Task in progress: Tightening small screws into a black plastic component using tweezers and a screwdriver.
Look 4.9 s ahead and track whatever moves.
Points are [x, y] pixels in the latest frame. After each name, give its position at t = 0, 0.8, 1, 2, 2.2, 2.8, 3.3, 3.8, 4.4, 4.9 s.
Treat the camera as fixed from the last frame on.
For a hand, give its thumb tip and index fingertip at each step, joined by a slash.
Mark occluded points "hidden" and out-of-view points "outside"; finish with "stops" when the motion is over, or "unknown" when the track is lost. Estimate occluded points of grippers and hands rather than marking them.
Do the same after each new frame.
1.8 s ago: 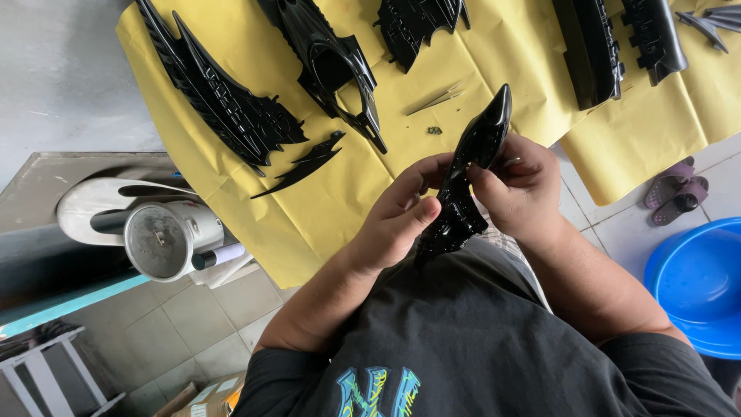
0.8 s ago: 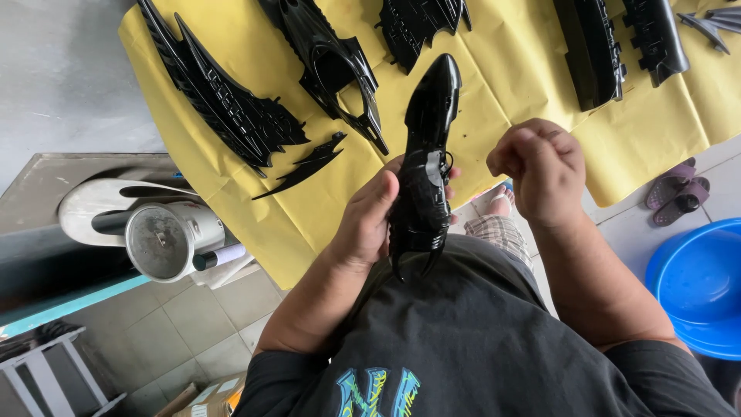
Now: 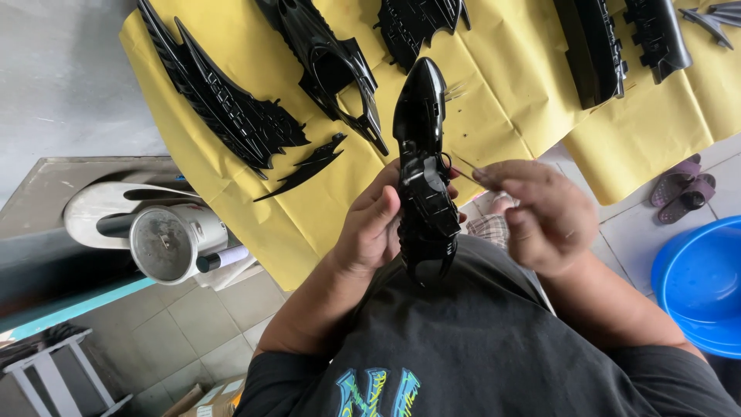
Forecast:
glossy black plastic model body with pointed nose: [421, 168] [407, 174] [400, 173] [397, 166] [400, 167] [409, 172] [431, 177] [449, 185] [437, 171] [450, 179]
silver metal tweezers: [475, 176] [441, 196] [436, 193] [427, 178] [431, 180] [444, 186] [522, 193] hidden hidden [561, 145]
left hand: [391, 190]/[434, 159] [396, 211]/[421, 159] [390, 212]/[417, 151] [387, 204]/[409, 140] [388, 205]/[412, 139] [397, 211]/[421, 145] [404, 204]/[435, 168] [420, 214]/[443, 163] [402, 198]/[440, 163] [413, 187]/[459, 174]
right hand: [509, 215]/[504, 187] [456, 256]/[448, 220] [449, 252]/[439, 217] [436, 227]/[425, 197] [439, 227]/[428, 198] [460, 243]/[452, 207] [471, 172]/[483, 164] [460, 171]/[478, 175] [482, 190]/[485, 199] [624, 99]/[573, 119]

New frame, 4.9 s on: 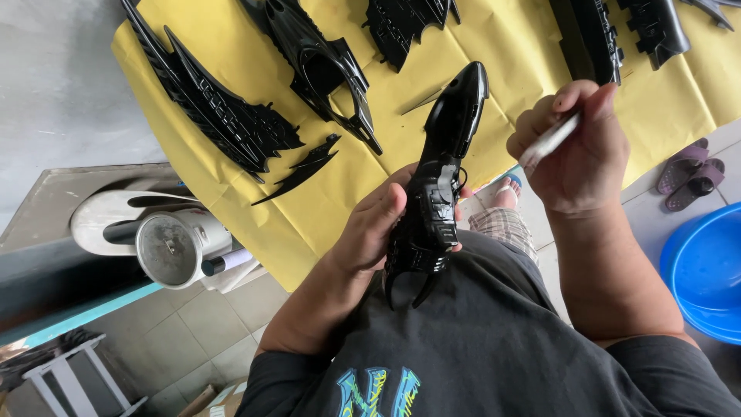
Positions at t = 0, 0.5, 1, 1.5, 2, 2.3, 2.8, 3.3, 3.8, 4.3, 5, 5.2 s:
glossy black plastic model body with pointed nose: [438, 180] [432, 182] stops
silver metal tweezers: [550, 140] [501, 142] [498, 144] [500, 146] [497, 146] [496, 146] [495, 149] [499, 150] [502, 149] [501, 148] [510, 157] [532, 148]
left hand: [399, 190]/[448, 173] [396, 189]/[448, 173] [390, 189]/[440, 165] [390, 191]/[442, 169] [387, 194]/[438, 172] [383, 193]/[434, 173] [385, 193]/[436, 174] [385, 194]/[439, 175] [385, 194]/[437, 176] [384, 192]/[436, 175] [384, 185]/[445, 177] [389, 192]/[447, 180]
right hand: [611, 92]/[561, 113] [526, 137]/[513, 130] [528, 134]/[509, 131] [525, 138]/[508, 134] [524, 137]/[507, 133] [522, 136]/[505, 132] [521, 141]/[504, 137] [523, 141]/[507, 137] [529, 140]/[512, 135] [529, 139]/[511, 133] [533, 154]/[522, 145] [565, 139]/[551, 138]

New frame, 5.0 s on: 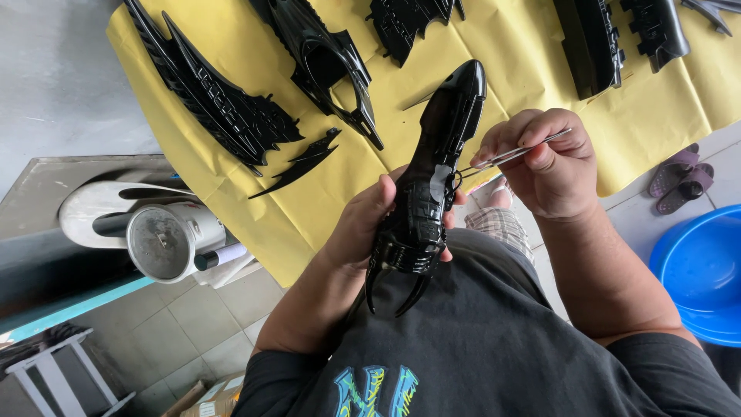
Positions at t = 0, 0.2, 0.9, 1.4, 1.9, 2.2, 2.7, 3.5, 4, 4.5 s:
glossy black plastic model body with pointed nose: [427, 182] [433, 180] [443, 175] [439, 172] [434, 170] [434, 170] [434, 174] [435, 172] [440, 177] [442, 178]
silver metal tweezers: [514, 153] [538, 143] hidden hidden hidden hidden hidden [483, 141] hidden hidden
left hand: [389, 177]/[450, 171] [394, 184]/[451, 174] [425, 200]/[453, 152] [420, 193]/[448, 146] [413, 189]/[443, 146] [411, 190]/[443, 149] [400, 186]/[441, 154] [404, 182]/[440, 150] [410, 196]/[445, 166] [409, 195]/[449, 168]
right hand: [537, 150]/[526, 142] [571, 135]/[557, 134] [478, 169]/[460, 163] [473, 166]/[455, 165] [467, 169]/[449, 167] [470, 169]/[449, 160] [474, 178]/[452, 169] [445, 171]/[448, 148] [449, 176]/[454, 160] [454, 183]/[458, 165]

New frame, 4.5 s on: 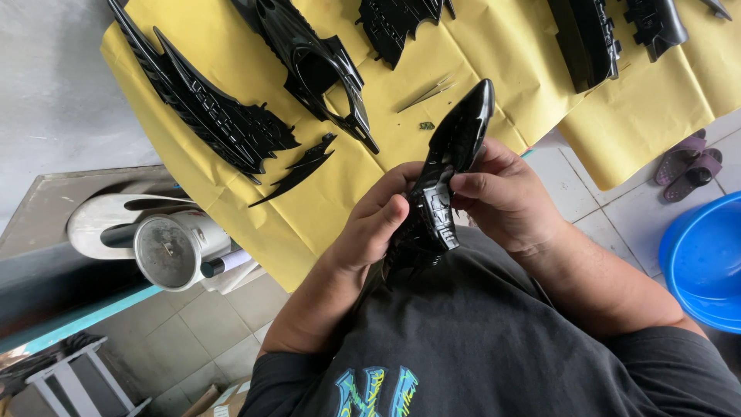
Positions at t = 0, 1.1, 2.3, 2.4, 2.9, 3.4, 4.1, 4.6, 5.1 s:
glossy black plastic model body with pointed nose: [435, 183] [431, 180] [437, 184] [437, 185] [441, 190] [442, 193] [437, 189] [431, 188] [418, 185]
left hand: [402, 202]/[442, 172] [398, 190]/[441, 166] [403, 199]/[442, 168] [403, 201]/[442, 171] [406, 205]/[445, 177] [407, 209]/[448, 181] [401, 201]/[446, 175] [394, 195]/[438, 175] [375, 199]/[432, 181]
right hand: [448, 187]/[452, 169] [443, 177]/[445, 162] [450, 183]/[453, 169] [446, 186]/[450, 170] [449, 185]/[452, 174] [451, 189]/[457, 184] [445, 181]/[453, 179] [437, 190]/[445, 175] [600, 113]/[553, 130]

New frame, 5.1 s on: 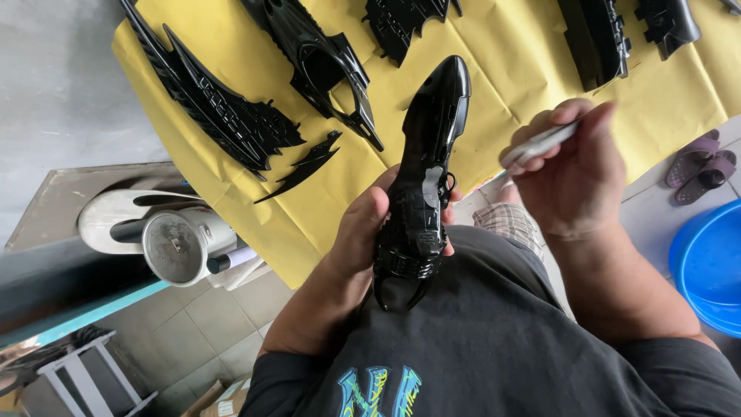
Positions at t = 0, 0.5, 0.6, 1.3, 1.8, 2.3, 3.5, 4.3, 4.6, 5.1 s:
glossy black plastic model body with pointed nose: [421, 181] [430, 183] [429, 185] [422, 184] [421, 183] [421, 182] [421, 183] [406, 185] [403, 190] [404, 193]
silver metal tweezers: [541, 144] [497, 154] [496, 154] [492, 152] [493, 152] [496, 154] [494, 152] [492, 169] [473, 181] [469, 179]
left hand: [378, 193]/[436, 177] [389, 208]/[439, 182] [388, 209]/[438, 182] [381, 207]/[432, 183] [379, 207]/[433, 179] [382, 214]/[431, 178] [383, 213]/[434, 179] [374, 216]/[423, 169] [377, 228]/[425, 165] [376, 227]/[420, 166]
right hand: [607, 109]/[559, 126] [522, 156]/[508, 146] [520, 156]/[507, 145] [514, 153]/[501, 145] [516, 155]/[503, 145] [518, 161]/[510, 147] [514, 154]/[506, 146] [507, 180]/[510, 163] [492, 187]/[494, 171] [486, 186]/[490, 175]

